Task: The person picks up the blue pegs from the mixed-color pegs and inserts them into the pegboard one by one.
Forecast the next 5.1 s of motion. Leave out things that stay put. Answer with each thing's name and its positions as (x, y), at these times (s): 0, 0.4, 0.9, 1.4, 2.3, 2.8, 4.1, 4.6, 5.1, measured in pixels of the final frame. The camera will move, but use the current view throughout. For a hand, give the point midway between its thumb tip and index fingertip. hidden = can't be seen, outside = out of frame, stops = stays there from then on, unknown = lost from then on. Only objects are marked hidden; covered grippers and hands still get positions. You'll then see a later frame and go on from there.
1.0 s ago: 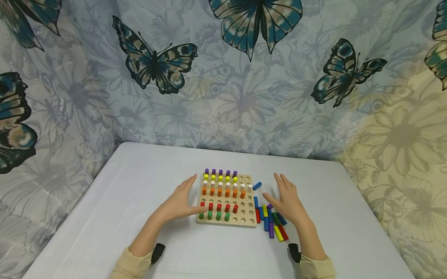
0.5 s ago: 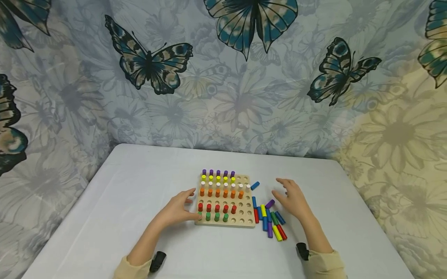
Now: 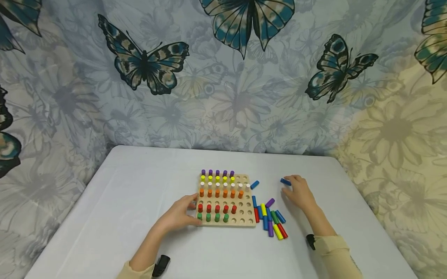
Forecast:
blue wooden peg: (286, 182) (286, 182) (285, 181) (284, 181) (261, 179) (244, 183) (209, 197) (203, 198) (200, 200)
right hand: (291, 184) (291, 182) (291, 183) (289, 183) (265, 181) (249, 184) (214, 198) (208, 199) (206, 200)

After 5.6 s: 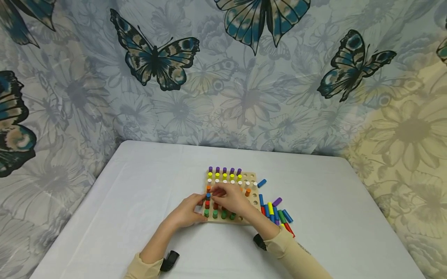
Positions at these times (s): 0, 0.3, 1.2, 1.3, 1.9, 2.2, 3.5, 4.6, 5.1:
right hand: (216, 196) (222, 196) (244, 193) (246, 192) (265, 185) (269, 182) (267, 187) (270, 188) (272, 188)

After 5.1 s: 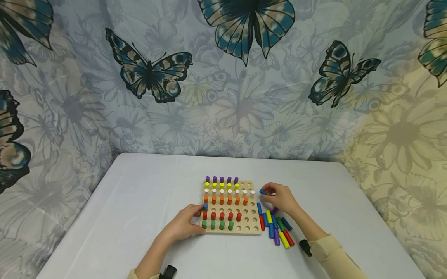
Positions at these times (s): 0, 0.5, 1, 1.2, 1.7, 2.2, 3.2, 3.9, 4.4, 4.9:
blue wooden peg: (263, 192) (263, 192) (259, 193) (255, 194) (242, 198) (231, 200) (216, 204) (214, 205) stops
right hand: (269, 195) (268, 194) (263, 196) (259, 197) (245, 200) (234, 202) (220, 207) stops

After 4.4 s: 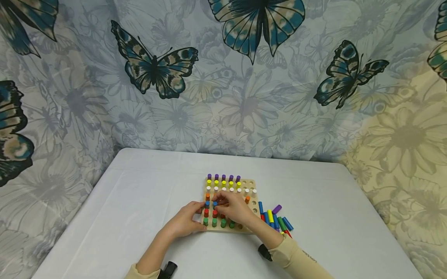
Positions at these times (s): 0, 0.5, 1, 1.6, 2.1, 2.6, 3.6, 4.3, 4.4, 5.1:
right hand: (219, 205) (222, 204) (232, 202) (248, 200) (259, 202) (265, 202) (266, 207) stops

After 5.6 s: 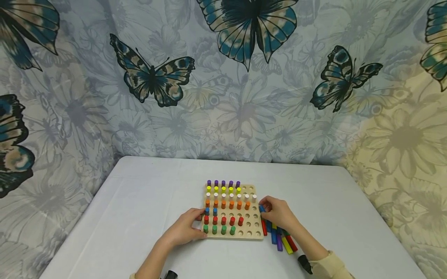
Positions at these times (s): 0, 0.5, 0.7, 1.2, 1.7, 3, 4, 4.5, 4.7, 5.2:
blue wooden peg: (262, 209) (262, 209) (262, 206) (260, 205) (252, 206) (229, 206) (224, 209) stops
right hand: (267, 211) (266, 211) (266, 209) (264, 207) (256, 208) (231, 209) stops

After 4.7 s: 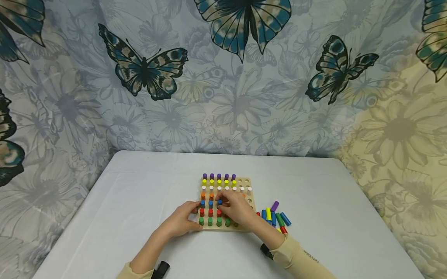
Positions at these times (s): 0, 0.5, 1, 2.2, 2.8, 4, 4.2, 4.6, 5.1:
blue wooden peg: (286, 219) (286, 219) (286, 219) (286, 219) (286, 219) (284, 215) (284, 215) (283, 213) (278, 207)
right hand: (222, 205) (224, 204) (230, 202) (266, 202) (286, 206) (289, 217) (289, 218) (288, 216) (282, 209)

